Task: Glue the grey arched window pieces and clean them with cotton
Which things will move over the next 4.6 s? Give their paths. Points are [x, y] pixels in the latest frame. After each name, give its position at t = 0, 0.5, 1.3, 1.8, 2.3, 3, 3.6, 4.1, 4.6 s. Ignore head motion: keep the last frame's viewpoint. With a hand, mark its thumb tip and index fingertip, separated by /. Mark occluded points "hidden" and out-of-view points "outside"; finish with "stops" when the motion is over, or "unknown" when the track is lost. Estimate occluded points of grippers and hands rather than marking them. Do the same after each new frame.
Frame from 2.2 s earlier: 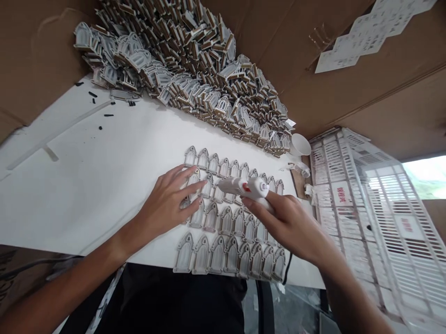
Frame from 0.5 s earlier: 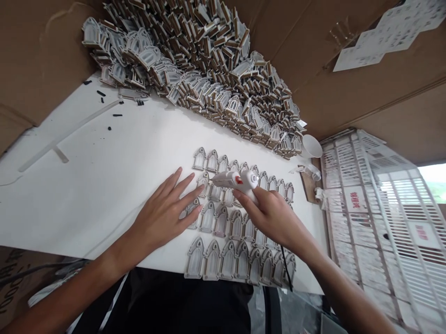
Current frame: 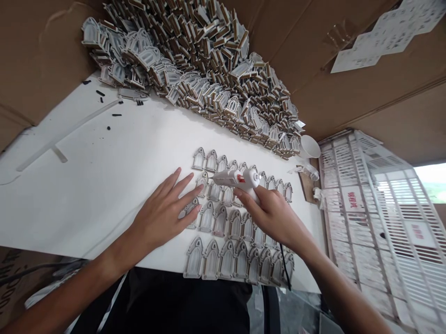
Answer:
white hot glue gun: [238, 179] [234, 179] [235, 181] [235, 187] [231, 189] [231, 189] [266, 198] [441, 220] [338, 174]
grey arched window piece: [199, 160] [199, 160] [199, 160] [199, 160] [199, 160] [199, 160] [199, 160] [200, 159] [231, 135]
left hand: [197, 207]/[201, 187] [198, 206]/[201, 187] [197, 207]/[202, 188] [197, 206]/[201, 188] [196, 205]/[200, 187] [196, 204]/[200, 188] [197, 205]/[200, 188] [200, 161]/[193, 156] [247, 144]/[219, 136]
right hand: [236, 191]/[254, 208] [233, 190]/[250, 206] [233, 190]/[252, 208] [235, 199]/[256, 219] [230, 199]/[246, 217] [229, 200]/[250, 217] [271, 214]/[283, 233] [436, 244]/[358, 237] [338, 183]/[300, 180]

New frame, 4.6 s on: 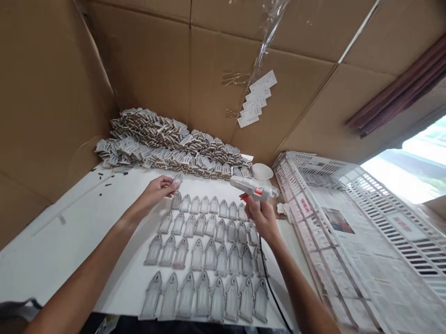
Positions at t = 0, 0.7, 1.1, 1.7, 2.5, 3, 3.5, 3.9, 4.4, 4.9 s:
white hot glue gun: [254, 189] [253, 205] [253, 202] [238, 205] [262, 194] [253, 201] [250, 203] [248, 206] [236, 212] [248, 210]
grey arched window piece: [178, 181] [222, 183] [222, 184] [218, 185] [220, 182] [217, 181] [217, 183] [218, 183] [216, 186] [167, 193]
left hand: [185, 184]/[175, 183] [228, 190]/[217, 185] [227, 191]/[217, 186] [221, 190]/[215, 188] [224, 180]/[212, 185] [224, 181]/[211, 184] [222, 182]/[210, 185] [222, 183]/[210, 185] [220, 188]/[209, 187] [172, 192]/[165, 195]
right hand: [248, 196]/[239, 201] [247, 209]/[247, 219] [248, 206]/[246, 219] [243, 211]/[239, 201] [262, 199]/[248, 206] [258, 208]/[241, 216] [252, 210]/[242, 220] [248, 212]/[241, 222] [240, 219]/[236, 213] [250, 218]/[255, 236]

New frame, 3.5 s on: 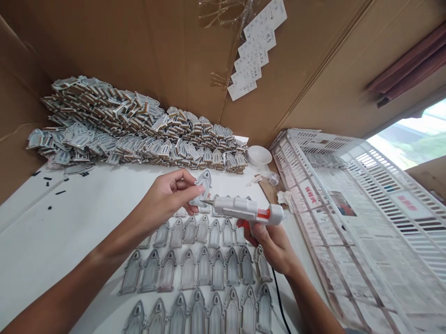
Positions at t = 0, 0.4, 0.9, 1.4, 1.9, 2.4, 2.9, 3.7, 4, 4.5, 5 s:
white hot glue gun: [248, 211] [246, 213] [230, 223] [246, 218] [222, 213] [178, 180] [169, 178] [168, 192] [168, 192] [173, 194] [171, 195]
grey arched window piece: [202, 188] [203, 189] [202, 190] [138, 204] hidden hidden hidden hidden hidden hidden hidden
left hand: [208, 188]/[193, 191] [209, 190]/[194, 191] [206, 193]/[193, 192] [145, 200]/[138, 202] [153, 207]/[154, 194] [148, 209]/[153, 207] [150, 212]/[157, 212] [153, 218]/[161, 215] stops
right hand: [253, 224]/[238, 231] [246, 226]/[238, 233] [236, 235]/[230, 225] [250, 234]/[255, 249] [225, 230]/[238, 249] [173, 189]/[186, 205] [164, 185]/[177, 200] [164, 195]/[179, 210] [164, 196]/[179, 211] [172, 197]/[184, 214] [167, 200]/[186, 210]

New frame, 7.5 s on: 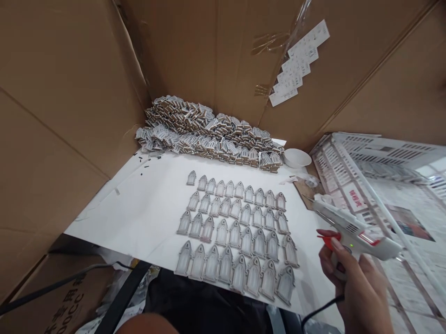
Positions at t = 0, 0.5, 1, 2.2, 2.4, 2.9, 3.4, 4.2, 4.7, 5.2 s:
white hot glue gun: [354, 232] [352, 232] [347, 237] [331, 262] [312, 283] [288, 284] [284, 284] [297, 271] [307, 263] [307, 267]
grey arched window piece: [202, 184] [202, 184] [202, 184] [225, 186] [234, 213] [237, 225] [235, 226] [202, 188] [203, 178] [204, 179]
right hand: [324, 236]/[335, 254] [320, 236]/[328, 244] [322, 238]/[316, 241] [317, 266]/[300, 254] [298, 282]/[291, 294] [279, 289]/[284, 308] [275, 288]/[284, 312] [302, 287]/[289, 256] [299, 272]/[299, 283] [295, 270]/[298, 286]

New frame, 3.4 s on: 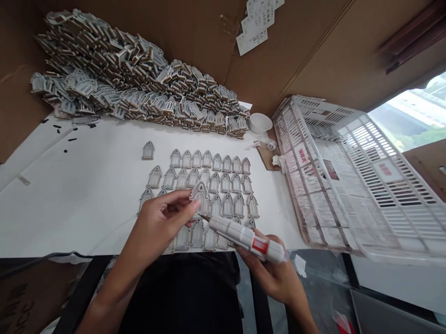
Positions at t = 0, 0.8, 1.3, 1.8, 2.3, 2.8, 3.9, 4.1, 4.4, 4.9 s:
white hot glue gun: [247, 239] [257, 226] [265, 217] [266, 221] [262, 233] [261, 234] [261, 236] [247, 235] [240, 234] [235, 237]
grey arched window piece: [200, 200] [160, 164] [160, 153] stops
grey arched window piece: [176, 159] [176, 159] [176, 159] [174, 154] [205, 204] [205, 206] [191, 191] [195, 196] stops
left hand: [203, 205]/[198, 197] [163, 166]/[158, 162] [169, 155]/[164, 151] [178, 155]/[174, 150] [213, 200]/[204, 193] [215, 203]/[205, 196] [196, 190]/[189, 188] [200, 194]/[192, 193] stops
right hand: [240, 246]/[247, 261] [261, 237]/[251, 215] [259, 226]/[259, 234] [256, 226]/[258, 238] [248, 233]/[244, 234] [249, 234]/[250, 242] [248, 241]/[244, 247] [239, 241]/[237, 249] [234, 241]/[236, 251] [233, 243]/[236, 252]

